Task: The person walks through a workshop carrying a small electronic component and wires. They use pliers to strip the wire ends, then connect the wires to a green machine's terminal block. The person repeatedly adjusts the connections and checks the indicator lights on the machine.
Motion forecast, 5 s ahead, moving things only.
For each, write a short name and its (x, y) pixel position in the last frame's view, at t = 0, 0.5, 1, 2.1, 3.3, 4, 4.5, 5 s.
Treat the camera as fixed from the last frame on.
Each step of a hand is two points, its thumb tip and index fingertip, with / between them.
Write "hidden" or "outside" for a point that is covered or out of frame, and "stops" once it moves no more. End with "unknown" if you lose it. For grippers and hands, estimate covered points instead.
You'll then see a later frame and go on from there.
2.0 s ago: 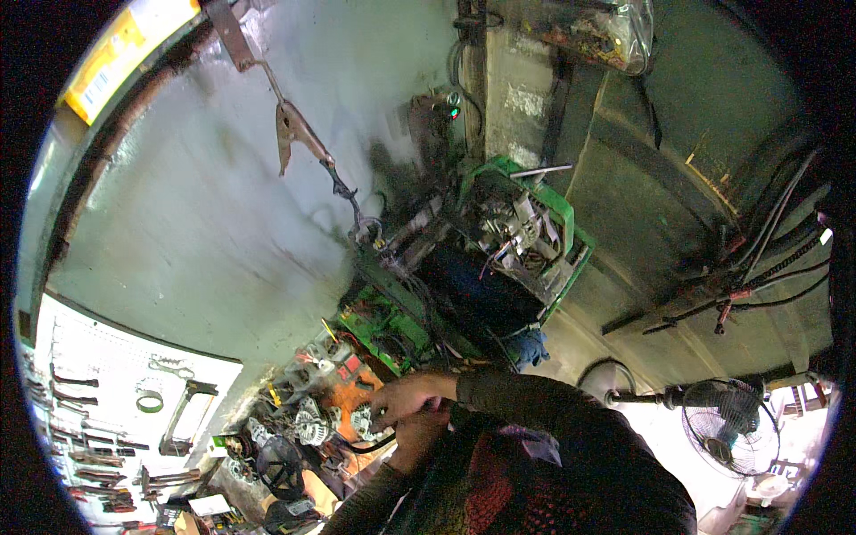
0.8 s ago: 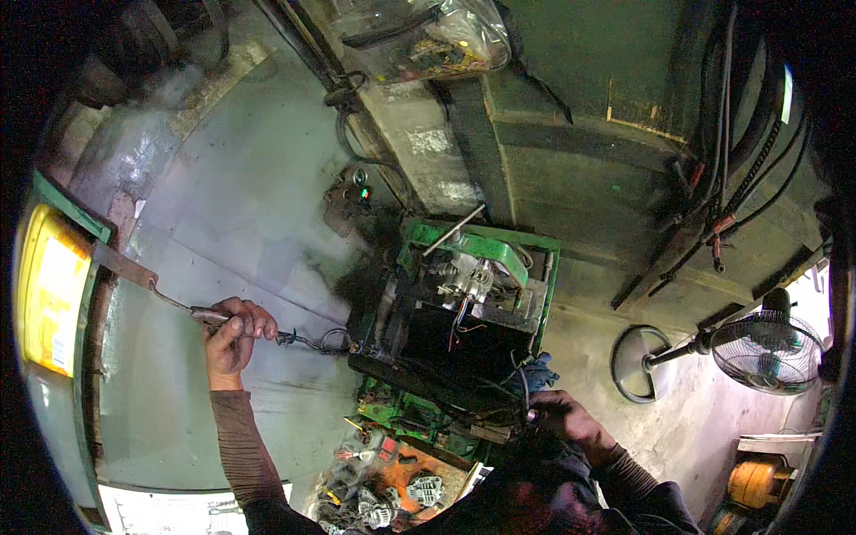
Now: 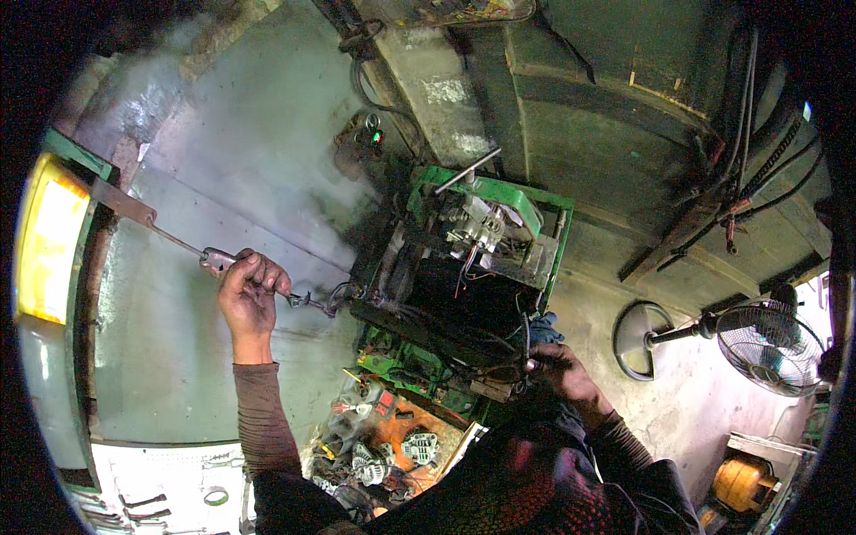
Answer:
copper battery clamp: (234, 267) (414, 256) (441, 258) (450, 261) (458, 254) stops
black test lead cable: (526, 342) (534, 342) (544, 345) (542, 331) (530, 313) (499, 316) (484, 308) (503, 292)
left hand: (248, 256)/(249, 276) (433, 271)/(431, 276) (446, 277)/(445, 278) (435, 262)/(426, 255) (449, 240)/(441, 238) (442, 249)/(439, 247) (440, 252)/(425, 249) (444, 260)/(439, 255)
right hand: (526, 370)/(525, 356) (538, 363)/(534, 360) (547, 367)/(542, 364) (551, 335)/(544, 332) (530, 311)/(525, 309) (500, 321)/(498, 313) (486, 314)/(488, 303) (499, 297)/(502, 289)

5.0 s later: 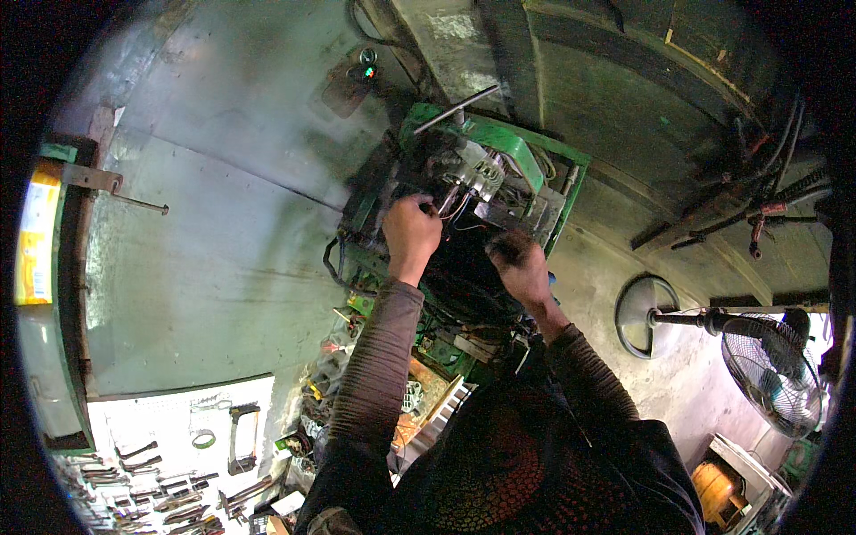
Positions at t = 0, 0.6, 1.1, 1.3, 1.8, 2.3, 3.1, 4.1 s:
black test lead cable: (495, 247) (496, 239) (491, 238) (487, 230) (486, 227) (489, 228) (490, 226) (463, 248)
right hand: (490, 252)/(495, 244) (493, 249)/(497, 233) (487, 245)/(491, 236) (483, 237)/(488, 226) (485, 235)/(488, 224) (486, 235)/(491, 224) (488, 235)/(491, 224) (459, 261)/(466, 234)

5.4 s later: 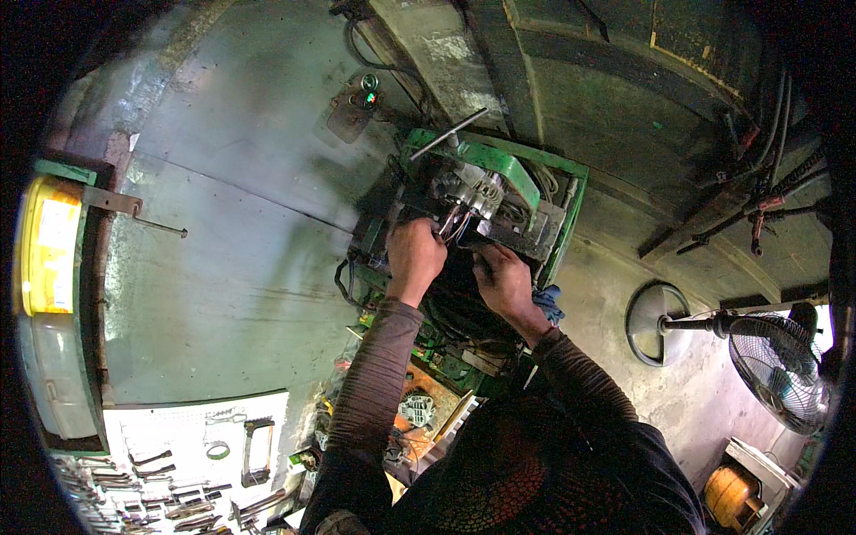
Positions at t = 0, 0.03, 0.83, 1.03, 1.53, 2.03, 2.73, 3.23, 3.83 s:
black test lead cable: (479, 257) (479, 253) (491, 260) (490, 262) (526, 277) (528, 278) (488, 266) (470, 263) (464, 261)
left hand: (437, 235)/(435, 227) (437, 234)/(435, 226) (434, 229)/(432, 229) (436, 232)/(434, 227) (439, 222)/(427, 196) (477, 247)/(474, 235) (436, 232)/(428, 233) (435, 235)/(427, 229) (434, 232)/(426, 223)
right hand: (476, 264)/(478, 246) (478, 262)/(480, 244) (488, 268)/(489, 251) (491, 269)/(488, 252) (528, 281)/(527, 269) (528, 282)/(528, 274) (490, 273)/(490, 259) (471, 277)/(471, 251) (466, 273)/(462, 249)

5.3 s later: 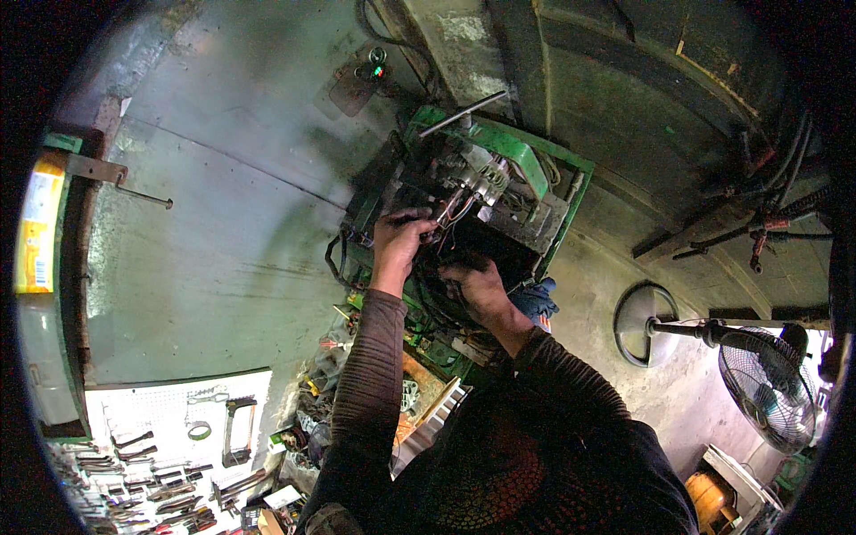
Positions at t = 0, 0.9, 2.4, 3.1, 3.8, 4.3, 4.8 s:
black test lead cable: (445, 270) (441, 270) (586, 339) hidden hidden hidden hidden
yellow-handled wire stripping pliers: hidden hidden hidden hidden (545, 286) (520, 240) (528, 239)
left hand: (432, 223)/(426, 215) (433, 223)/(429, 211) (451, 250)/(452, 241) (480, 227)/(474, 215) (495, 222)/(486, 215) (493, 218)/(490, 213) (504, 219)/(495, 216)
right hand: (444, 271)/(443, 264) (439, 269)/(442, 261) (599, 306)/(609, 290) (469, 353)/(463, 338) (547, 301)/(544, 299) (516, 262)/(522, 239) (530, 257)/(533, 245)

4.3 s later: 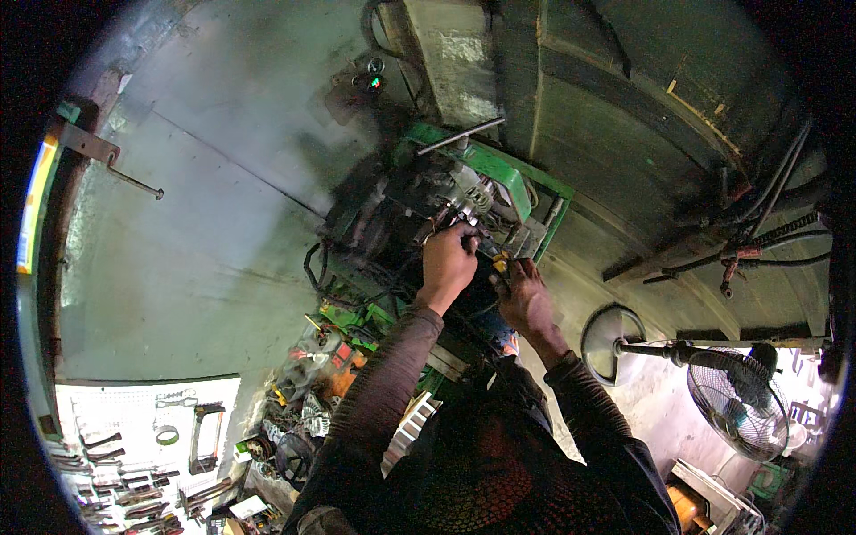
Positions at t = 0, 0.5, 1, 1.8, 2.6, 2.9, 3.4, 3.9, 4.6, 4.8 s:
black test lead cable: hidden hidden hidden hidden (525, 358) (500, 268) (478, 248) (471, 242) (505, 267) (491, 279)
left hand: (475, 238)/(472, 233) (486, 239)/(476, 236) (491, 238)/(474, 236) (434, 219)/(423, 214) (429, 225)/(412, 217) (423, 221)/(416, 218) (421, 226)/(410, 216) (428, 226)/(421, 219) (424, 225)/(417, 226) (432, 227)/(422, 222)
right hand: (494, 282)/(501, 260) (509, 277)/(511, 266) (503, 276)/(509, 258) (458, 354)/(452, 335) (531, 364)/(527, 351) (505, 267)/(502, 263) (477, 250)/(476, 240) (467, 248)/(474, 230) (504, 268)/(501, 262) (492, 281)/(492, 274)

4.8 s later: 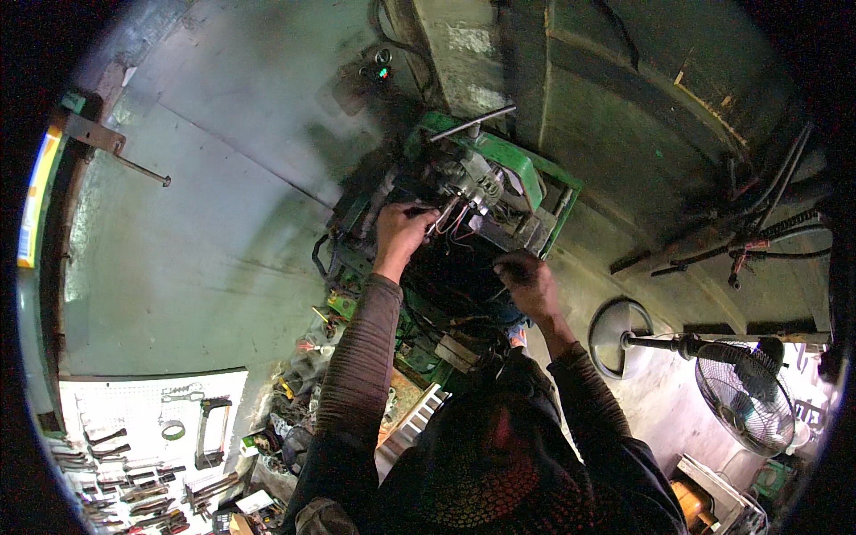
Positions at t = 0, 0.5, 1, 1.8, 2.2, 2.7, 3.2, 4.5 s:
black test lead cable: (502, 269) (484, 266) (477, 252) (505, 278) (509, 289) (506, 288) (487, 267) (482, 234)
left hand: (442, 216)/(432, 211) (438, 216)/(426, 212) (440, 215)/(428, 210) (427, 217)/(422, 212) (470, 263)/(463, 249) (442, 243)/(435, 236) (430, 229)/(417, 229) (424, 230)/(419, 226)
right hand: (502, 271)/(503, 264) (481, 270)/(486, 258) (474, 264)/(480, 245) (498, 282)/(505, 269) (509, 289)/(510, 279) (504, 288)/(504, 281) (483, 272)/(486, 262) (477, 237)/(478, 229)

